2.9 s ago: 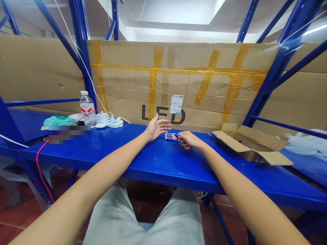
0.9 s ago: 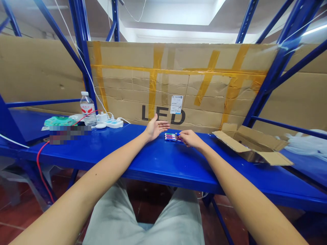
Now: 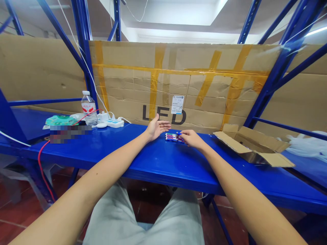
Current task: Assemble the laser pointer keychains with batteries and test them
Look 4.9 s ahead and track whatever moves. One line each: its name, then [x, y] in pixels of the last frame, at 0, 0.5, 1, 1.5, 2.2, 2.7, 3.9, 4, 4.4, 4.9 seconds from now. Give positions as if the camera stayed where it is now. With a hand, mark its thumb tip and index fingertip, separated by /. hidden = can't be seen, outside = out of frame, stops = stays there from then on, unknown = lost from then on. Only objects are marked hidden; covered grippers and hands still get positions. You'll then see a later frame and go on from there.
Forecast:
blue laser pointer keychain: [180, 137] [176, 136] [176, 138] [176, 128] [173, 131] [172, 134] [173, 133] [173, 133] [173, 133] hidden
left hand: [157, 113]/[169, 122] [173, 128]/[173, 130] [173, 137]/[173, 137] [169, 129]/[170, 130] [168, 131]/[169, 131] [166, 132]/[168, 133] [154, 133]/[155, 132] [154, 133]/[155, 132] [154, 134]/[155, 132] [172, 136]/[173, 136]
right hand: [180, 136]/[182, 140] [177, 138]/[179, 142] [180, 141]/[180, 136] [180, 132]/[182, 130] [180, 132]/[177, 132] [178, 133]/[176, 134] [190, 139]/[189, 139] [190, 139]/[189, 139] [190, 139]/[189, 139] [188, 132]/[186, 134]

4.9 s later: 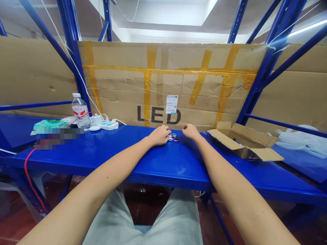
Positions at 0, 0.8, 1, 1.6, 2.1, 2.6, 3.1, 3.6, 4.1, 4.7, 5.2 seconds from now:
left hand: [168, 136]/[169, 136] [170, 144]/[172, 143] [169, 143]/[172, 143] [173, 136]/[175, 133] [171, 136]/[172, 135] [170, 135]/[168, 137] [167, 142]/[168, 142] [167, 144]/[168, 145] [165, 140]/[168, 140] [166, 142]/[170, 144] [167, 144]/[170, 145]
right hand: [183, 132]/[182, 133] [176, 141]/[178, 141] [176, 140]/[177, 140] [172, 139]/[177, 137] [173, 139]/[177, 139] [172, 137]/[175, 139] [177, 139]/[178, 141] [178, 140]/[177, 142] [174, 139]/[175, 140] [175, 145]/[173, 145] [175, 145]/[173, 146]

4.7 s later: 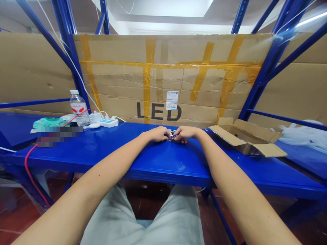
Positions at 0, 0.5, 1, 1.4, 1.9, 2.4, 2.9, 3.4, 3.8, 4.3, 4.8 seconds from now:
blue laser pointer body: [169, 135] [168, 136] [168, 136] [167, 137] [164, 135] [160, 135] [159, 136] [156, 139] [164, 146] stops
left hand: [166, 139]/[171, 141] [168, 140]/[170, 141] [168, 143]/[169, 144] [168, 143]/[170, 144] [162, 137]/[168, 139] [161, 142]/[162, 140] [160, 140]/[161, 139] [159, 141]/[160, 140] [165, 144]/[165, 142] [165, 144]/[165, 142] [174, 136]/[173, 133]
right hand: [176, 142]/[173, 142] [176, 142]/[174, 142] [175, 145]/[173, 144] [175, 145]/[173, 144] [177, 140]/[173, 139] [177, 142]/[176, 141] [175, 140]/[176, 141] [176, 139]/[176, 140] [176, 140]/[177, 142] [175, 140]/[176, 141] [173, 133]/[176, 130]

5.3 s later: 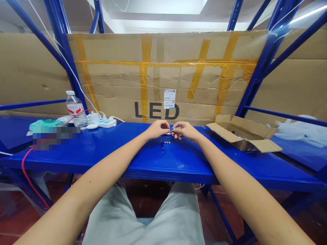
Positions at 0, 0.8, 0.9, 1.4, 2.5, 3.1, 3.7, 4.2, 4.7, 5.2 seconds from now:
end cap with keychain clasp: [172, 133] [174, 133] [174, 133] [171, 130] [172, 130] [179, 139] [178, 140] [179, 140] [179, 140] [177, 142]
left hand: [170, 131]/[169, 130] [160, 150]/[163, 142] [160, 150]/[163, 142] [171, 134]/[168, 128] [172, 129]/[171, 128] [161, 131]/[162, 133] [160, 137]/[160, 137] [159, 138]/[159, 139] [160, 140]/[160, 141] [161, 136]/[160, 138]
right hand: [171, 131]/[174, 130] [172, 132]/[175, 130] [172, 132]/[174, 131] [170, 131]/[174, 129] [169, 131]/[173, 132] [181, 141]/[178, 140] [179, 142]/[178, 140] [179, 143]/[178, 141] [179, 142]/[178, 141] [177, 145]/[176, 143]

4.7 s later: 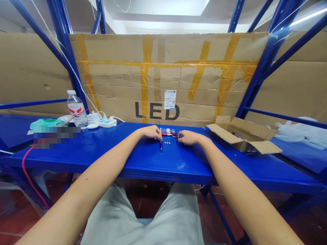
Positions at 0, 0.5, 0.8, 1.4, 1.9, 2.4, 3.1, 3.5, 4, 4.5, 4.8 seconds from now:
pink laser pointer keychain: [168, 135] [168, 135] [168, 135] [171, 135] [172, 130] [171, 131] [169, 133] [166, 132] [169, 133] stops
left hand: [161, 140]/[161, 141] [161, 136]/[160, 138] [163, 133]/[165, 134] [167, 136]/[166, 136] [174, 128]/[175, 128] [171, 129]/[172, 130] [165, 136]/[166, 137] [162, 136]/[164, 136] [168, 137]/[169, 138] stops
right hand: [179, 143]/[178, 141] [177, 146]/[176, 143] [176, 143]/[176, 144] [177, 136]/[177, 137] [173, 130]/[172, 129] [170, 131]/[174, 131] [173, 136]/[174, 136] [173, 135]/[174, 136] [173, 135]/[172, 134] stops

